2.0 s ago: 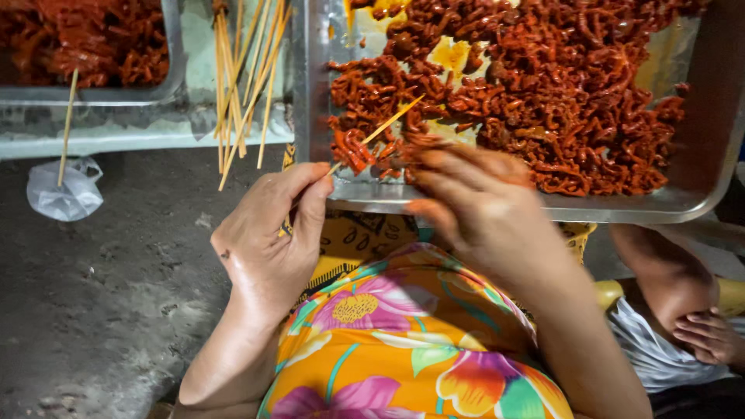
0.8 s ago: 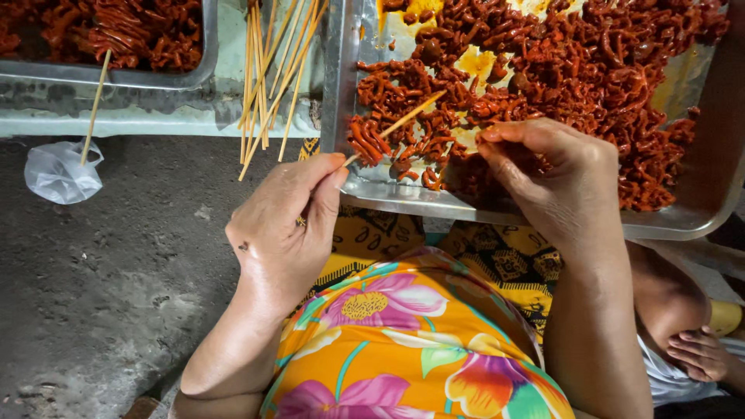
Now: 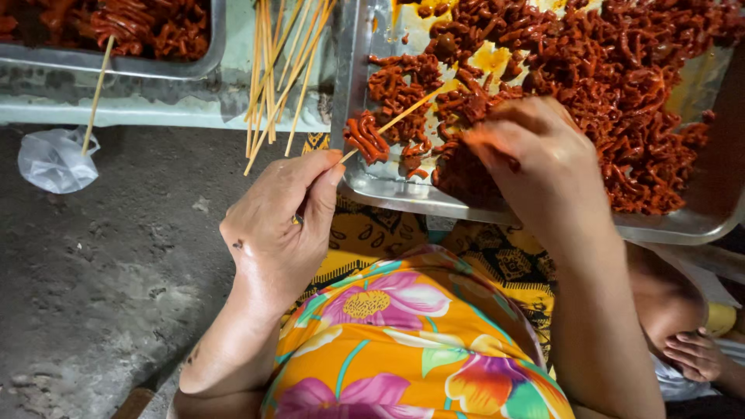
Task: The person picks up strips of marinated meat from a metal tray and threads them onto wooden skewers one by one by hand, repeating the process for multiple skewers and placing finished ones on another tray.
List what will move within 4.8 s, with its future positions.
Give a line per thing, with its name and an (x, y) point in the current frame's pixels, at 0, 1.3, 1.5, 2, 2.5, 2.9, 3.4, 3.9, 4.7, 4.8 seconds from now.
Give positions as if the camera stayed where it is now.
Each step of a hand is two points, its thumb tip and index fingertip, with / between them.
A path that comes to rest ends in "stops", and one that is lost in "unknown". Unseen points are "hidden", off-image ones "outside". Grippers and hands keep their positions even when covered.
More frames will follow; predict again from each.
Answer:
wooden skewer with threaded meat: (387, 127) (395, 129) (397, 131) (396, 129) (396, 132) (394, 135) (397, 135) (404, 137) (461, 166) (458, 163)
red marinated meat strip: hidden hidden (411, 155) (474, 139) (461, 142) hidden hidden hidden hidden hidden
red marinated meat strip: hidden hidden hidden hidden hidden hidden hidden (517, 109) (500, 146) (499, 148)
left hand: (337, 165)/(329, 156) (344, 165)/(337, 156) (346, 167)/(339, 158) (345, 162)/(338, 152) (343, 167)/(339, 158) (342, 167)/(338, 159) (345, 167)/(341, 159) (351, 171)/(347, 163) (407, 199)/(409, 178) (404, 195)/(405, 177)
right hand: (473, 144)/(474, 131) (478, 130)/(480, 106) (433, 170)/(417, 149) (493, 150)/(499, 127) (473, 163)/(473, 135) (429, 199)/(469, 132) (482, 178)/(478, 149) (528, 121)/(537, 110) (517, 149)/(515, 130) (521, 152)/(519, 135)

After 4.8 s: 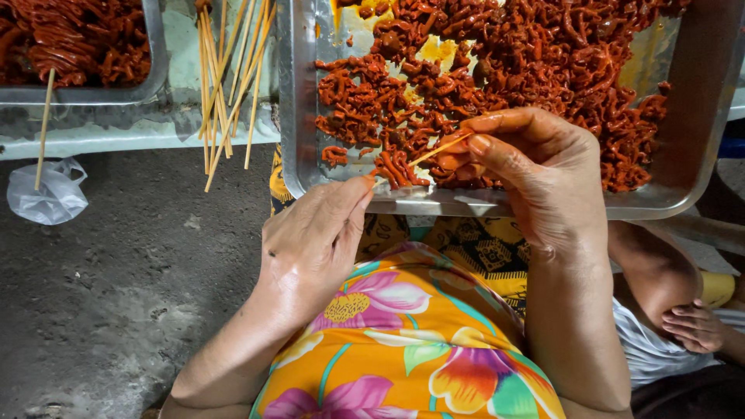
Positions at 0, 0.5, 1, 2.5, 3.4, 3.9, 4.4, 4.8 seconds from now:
wooden skewer with threaded meat: (417, 162) (410, 159) (418, 163) (392, 134) (388, 136) (393, 144) (406, 155) (407, 152)
red marinated meat strip: hidden hidden hidden hidden (448, 94) (469, 118) (456, 120) (461, 128)
left hand: (368, 198)/(363, 180) (360, 203)/(361, 180) (366, 202)/(365, 182) (342, 173)/(335, 163) (338, 174)/(330, 166) (344, 182)/(334, 172) (358, 193)/(349, 179) (356, 192)/(353, 179)
right hand: (481, 144)/(479, 127) (473, 143)/(481, 124) (485, 142)/(478, 132) (455, 110)/(452, 85) (449, 105)/(456, 92) (489, 118)/(489, 103) (478, 115)/(477, 89) (484, 124)/(470, 101)

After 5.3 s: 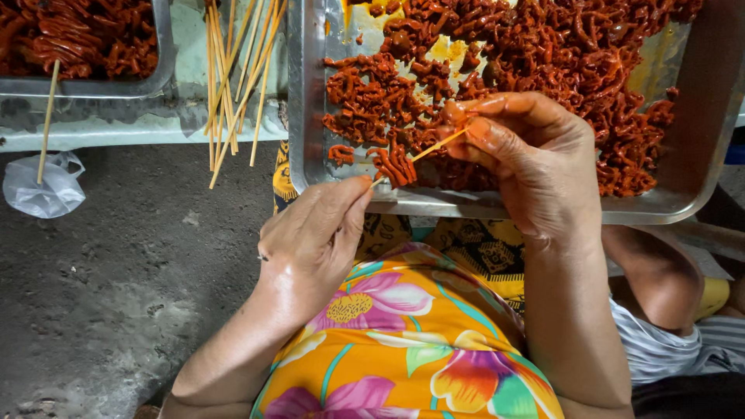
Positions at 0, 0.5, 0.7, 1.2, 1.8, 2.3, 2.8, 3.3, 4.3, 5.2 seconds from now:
wooden skewer with threaded meat: (416, 158) (410, 154) (409, 153) (411, 154) (408, 142) (394, 135) (382, 137) (381, 138) (386, 142) (420, 166)
red marinated meat strip: (459, 120) (463, 128) (459, 124) (456, 124) (397, 146) hidden hidden hidden hidden hidden
left hand: (366, 196)/(361, 180) (361, 192)/(358, 178) (358, 191)/(355, 175) (361, 190)/(355, 176) (364, 186)/(361, 171) (344, 177)/(339, 169) (336, 177)/(331, 170) (333, 177)/(327, 170) (337, 180)/(332, 174) (367, 202)/(362, 186)
right hand: (488, 127)/(490, 108) (482, 141)/(482, 116) (481, 135)/(484, 112) (477, 139)/(483, 121) (410, 195)/(421, 162) (545, 166)/(554, 131) (477, 148)/(472, 85) (439, 172)/(437, 146) (488, 156)/(490, 138) (500, 141)/(497, 131)

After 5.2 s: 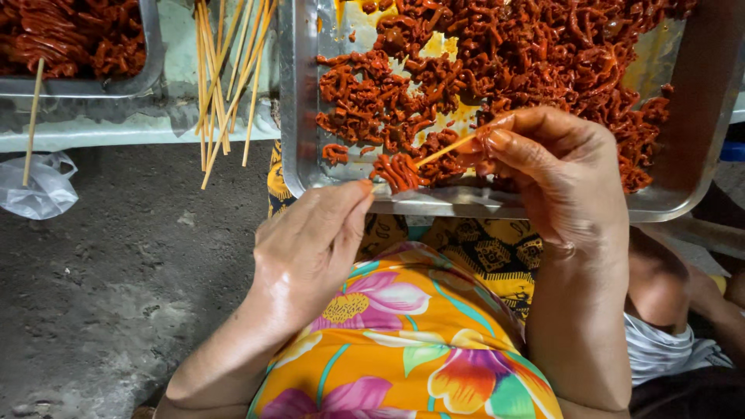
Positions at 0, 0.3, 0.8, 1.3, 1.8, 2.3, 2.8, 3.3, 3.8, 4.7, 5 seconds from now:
wooden skewer with threaded meat: (420, 164) (423, 164) (424, 168) (433, 162) (389, 131) (398, 144) (424, 161) (430, 168) (373, 134) (396, 144) (416, 158)
red marinated meat strip: (484, 144) (486, 138) (477, 141) (435, 153) hidden hidden hidden hidden hidden hidden hidden
red marinated meat strip: hidden hidden hidden hidden (451, 140) (465, 137) (475, 131) (441, 154) hidden hidden hidden
red marinated meat strip: hidden hidden hidden hidden hidden hidden hidden hidden (484, 139) (461, 124) (457, 130)
left hand: (366, 201)/(361, 185) (371, 202)/(367, 184) (370, 204)/(367, 185) (377, 201)/(374, 183) (337, 174)/(329, 166) (345, 187)/(340, 178) (371, 200)/(364, 184) (371, 213)/(371, 192) (325, 180)/(317, 173) (348, 188)/(338, 179) (363, 196)/(355, 183)
right hand: (501, 139)/(498, 128) (504, 133)/(499, 128) (499, 141)/(494, 126) (461, 155)/(457, 134) (467, 148)/(475, 126) (486, 136)/(487, 122) (500, 129)/(493, 117) (478, 152)/(475, 134) (487, 156)/(495, 123) (472, 134)/(469, 112) (476, 133)/(475, 105)

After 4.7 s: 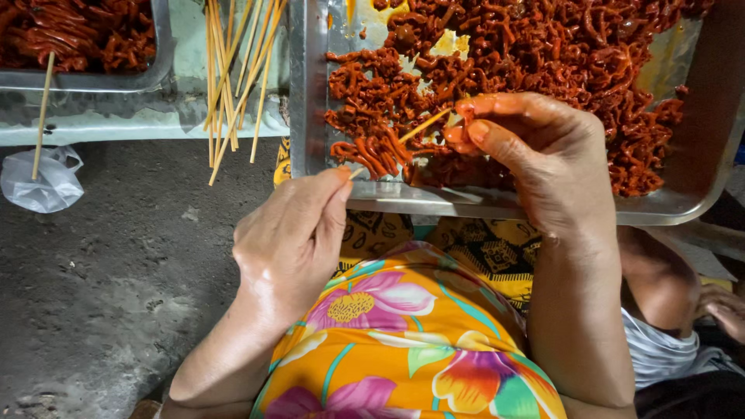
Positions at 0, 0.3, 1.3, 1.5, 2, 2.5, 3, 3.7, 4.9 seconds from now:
wooden skewer with threaded meat: (400, 140) (421, 153) (425, 151) (426, 147) (392, 131) (383, 129) (384, 135) (389, 135) (407, 143)
red marinated meat strip: (467, 120) (463, 125) (444, 138) (423, 145) hidden hidden hidden hidden hidden
left hand: (351, 184)/(341, 174) (367, 192)/(359, 179) (366, 195)/(368, 177) (374, 187)/(367, 171) (336, 176)/(330, 169) (330, 173)/(324, 166) (332, 177)/(323, 169) (333, 180)/(327, 173) (350, 183)/(343, 174)
right hand: (479, 130)/(476, 107) (483, 128)/(482, 100) (460, 148)/(466, 135) (453, 171)/(454, 137) (457, 181)/(468, 148) (495, 147)/(495, 132) (417, 183)/(421, 168) (496, 156)/(499, 140) (531, 185)/(534, 156)

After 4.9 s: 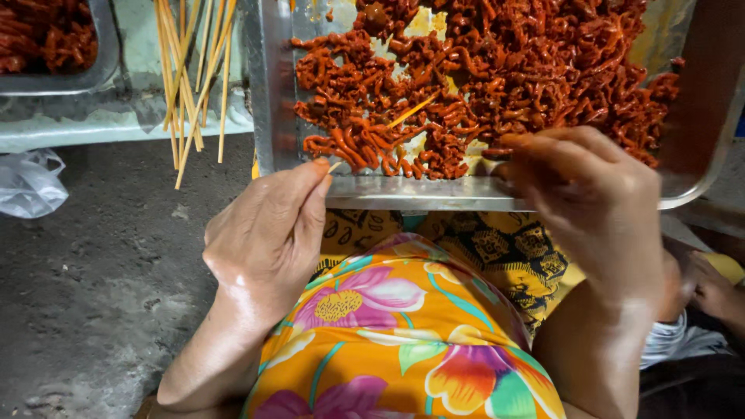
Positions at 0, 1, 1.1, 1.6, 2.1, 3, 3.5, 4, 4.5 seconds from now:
wooden skewer with threaded meat: (383, 130) (383, 131) (378, 132) (381, 131) (385, 134) (385, 137) (383, 136) (386, 136) (400, 142)
left hand: (325, 176)/(315, 166) (326, 175)/(319, 169) (327, 173)/(318, 166) (327, 174)/(320, 167) (331, 171)/(325, 164) (330, 178)/(321, 169) (327, 180)/(320, 171) (330, 180)/(323, 171) (340, 185)/(334, 173)
right hand: (518, 171)/(520, 139) (421, 185)/(408, 149) (403, 201)/(400, 171) (581, 140)/(589, 117) (527, 176)/(524, 157) (600, 124)/(611, 110) (544, 135)/(556, 120) (556, 140)/(566, 119) (545, 141)/(558, 126)

